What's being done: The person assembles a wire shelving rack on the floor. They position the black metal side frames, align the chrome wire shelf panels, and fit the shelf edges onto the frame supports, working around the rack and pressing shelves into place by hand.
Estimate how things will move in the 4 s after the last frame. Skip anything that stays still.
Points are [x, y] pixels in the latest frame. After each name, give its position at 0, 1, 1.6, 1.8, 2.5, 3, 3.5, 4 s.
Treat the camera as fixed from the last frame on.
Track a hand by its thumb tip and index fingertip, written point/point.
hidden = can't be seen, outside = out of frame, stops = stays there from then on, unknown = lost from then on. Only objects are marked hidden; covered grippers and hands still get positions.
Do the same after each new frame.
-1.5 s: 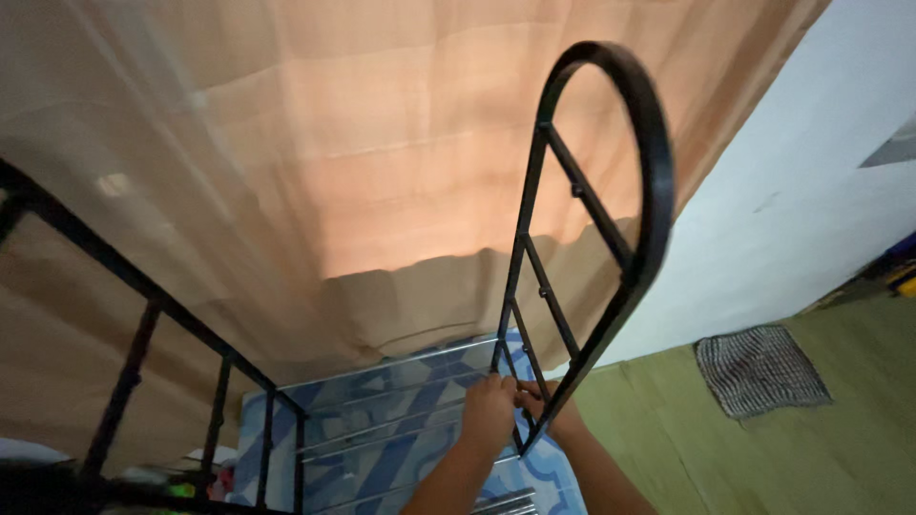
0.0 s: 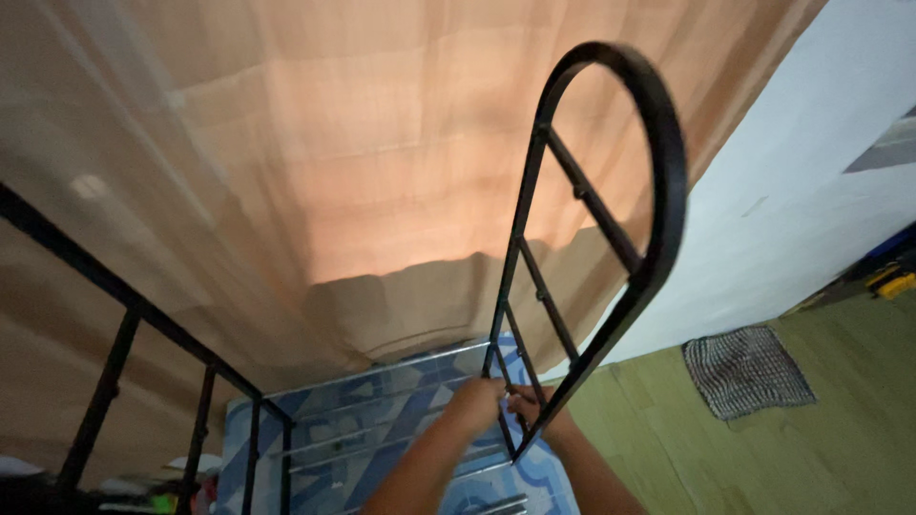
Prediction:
chrome metal rod: [379, 426] [382, 426] [384, 436] [381, 447] [455, 496] outside outside outside
left hand: [513, 385]/[513, 391] [514, 388]/[508, 392] [509, 402]/[505, 394] [504, 412]/[504, 405] [501, 507]/[500, 496] outside outside outside
right hand: [502, 391]/[497, 381] [499, 388]/[493, 380] [526, 381]/[514, 383] [545, 408]/[537, 407] [619, 467]/[614, 472] outside/[521, 510] outside outside

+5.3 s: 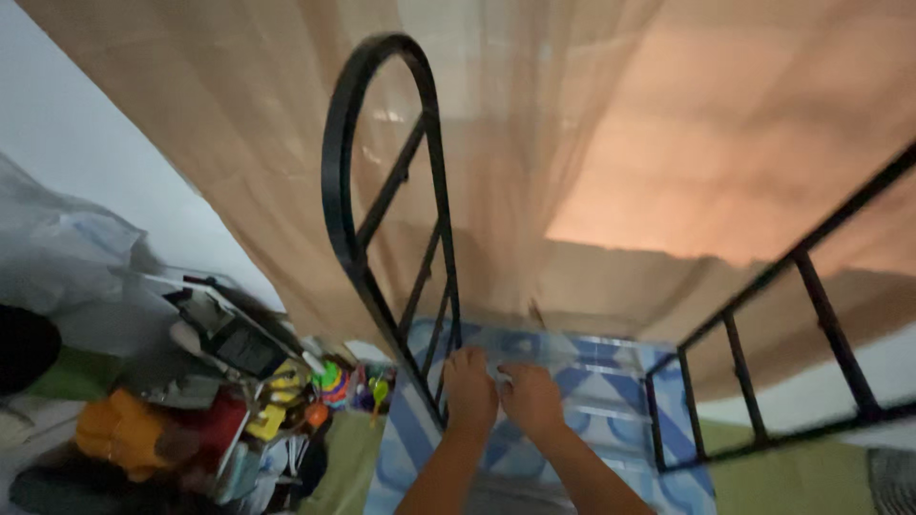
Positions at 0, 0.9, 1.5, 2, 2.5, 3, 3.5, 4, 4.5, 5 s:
left hand: [486, 368]/[484, 348] [478, 376]/[451, 333] [487, 385]/[452, 334] [487, 385]/[451, 336] [486, 383]/[455, 336] [473, 366]/[453, 329] [477, 375]/[457, 339] [473, 372]/[454, 335] [471, 370]/[456, 333] [488, 386]/[452, 334]
right hand: [504, 379]/[498, 365] [459, 324]/[466, 323] [455, 335]/[464, 328] [467, 335]/[467, 323] [460, 334]/[468, 332] [460, 330]/[465, 331] [469, 331]/[475, 328] [464, 333]/[468, 329] [457, 333]/[464, 329] [455, 333]/[465, 337]

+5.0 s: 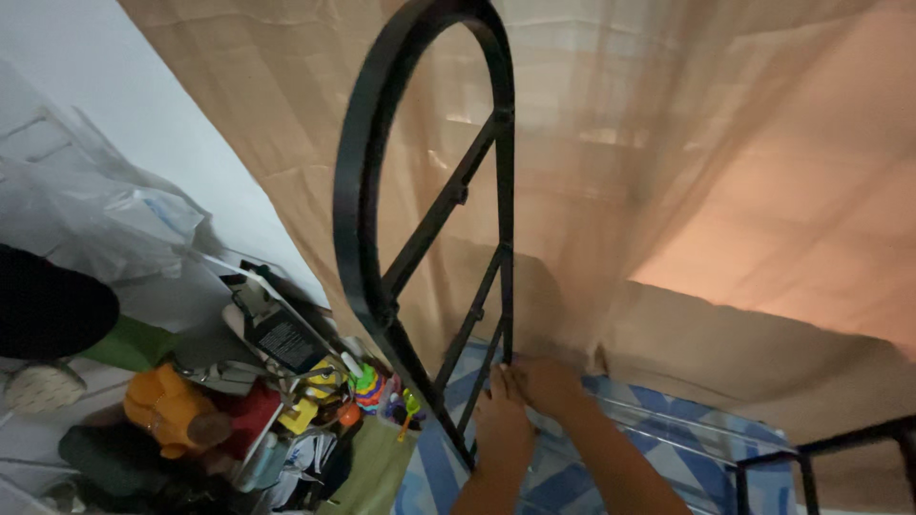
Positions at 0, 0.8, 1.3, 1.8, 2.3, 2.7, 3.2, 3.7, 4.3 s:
chrome metal rod: [651, 412] [638, 402] [609, 397] [610, 395] [606, 397] [608, 394] [610, 396] [606, 396] [592, 412]
left hand: [533, 432]/[500, 365] [579, 435]/[579, 383] [729, 455]/[735, 434] [760, 447]/[760, 432] [777, 447]/[761, 447] [757, 444]/[763, 437] [763, 449]/[757, 440] [765, 448]/[755, 436] [755, 448]/[749, 438]
right hand: [503, 366]/[514, 371] [621, 425]/[624, 397] [727, 497]/[772, 469] [728, 495]/[778, 461] outside/[770, 474] [708, 512]/[767, 471] stops

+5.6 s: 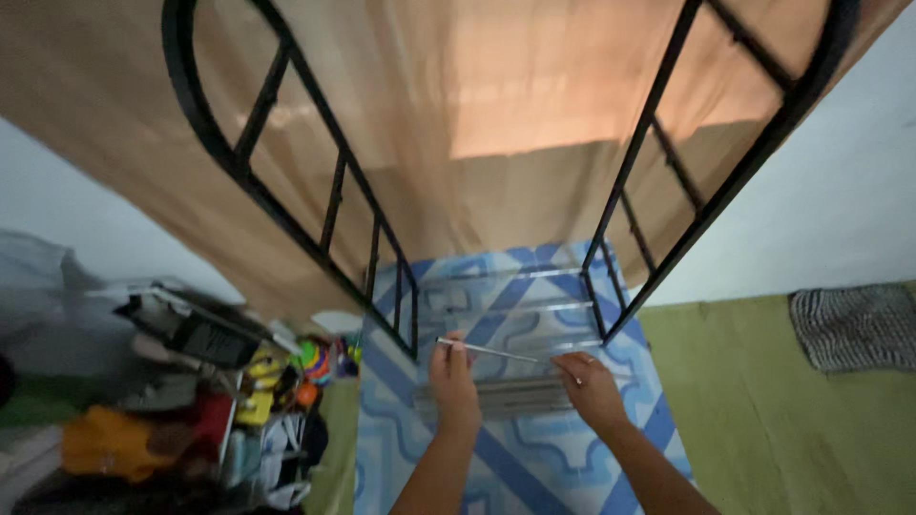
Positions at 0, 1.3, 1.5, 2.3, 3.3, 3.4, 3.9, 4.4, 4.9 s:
chrome metal rod: [512, 355] [519, 417] [518, 414] hidden hidden hidden hidden hidden hidden
left hand: [456, 337]/[463, 330] [498, 407]/[498, 405] [497, 408]/[498, 404] [444, 389]/[443, 385] [421, 363]/[419, 359] stops
right hand: [559, 367]/[550, 354] [521, 408]/[517, 398] [520, 407]/[517, 398] [491, 393]/[488, 384] [432, 369]/[426, 364] stops

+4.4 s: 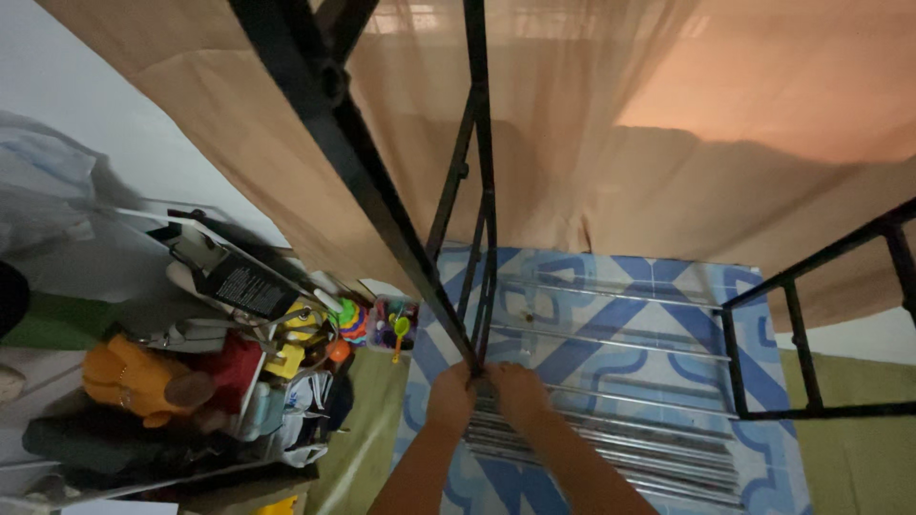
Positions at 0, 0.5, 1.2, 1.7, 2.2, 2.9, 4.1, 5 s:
left hand: [474, 377]/[478, 360] [473, 373]/[475, 364] [472, 372]/[473, 365] [522, 410]/[517, 407] [675, 431]/[679, 406] [723, 410]/[727, 400] [724, 406]/[721, 407] [708, 408]/[701, 402]
right hand: [491, 382]/[486, 369] [489, 385]/[480, 373] [508, 387]/[491, 365] [593, 406]/[594, 383] [729, 436]/[734, 425] [717, 408]/[717, 393] [702, 402]/[707, 399] [705, 398]/[712, 389]

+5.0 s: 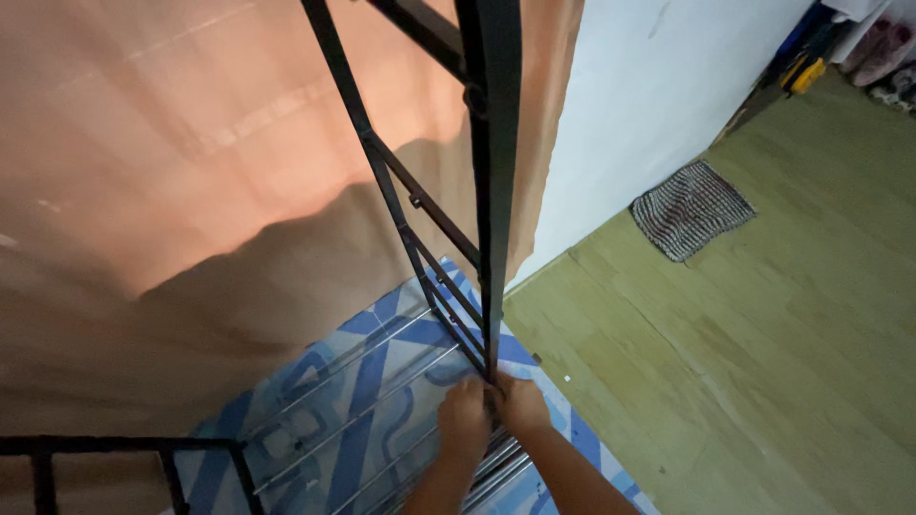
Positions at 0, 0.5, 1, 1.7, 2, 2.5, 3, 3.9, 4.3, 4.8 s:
chrome metal rod: [401, 459] [401, 461] [399, 462] [395, 471] [387, 475] [395, 513] outside stops
left hand: [488, 386]/[483, 384] [499, 375]/[503, 370] [492, 385]/[493, 377] [484, 388]/[486, 384] [473, 399]/[471, 387] [473, 450]/[477, 429] [477, 474]/[478, 466] outside/[403, 510] outside/[406, 510] outside/[394, 511]
right hand: [481, 379]/[484, 366] [484, 382]/[486, 368] [482, 383]/[487, 373] [483, 380]/[485, 368] [484, 382]/[488, 362] [484, 384]/[494, 342] [481, 447]/[475, 451] [512, 416]/[514, 406] [513, 416]/[519, 405] [504, 415]/[508, 399]

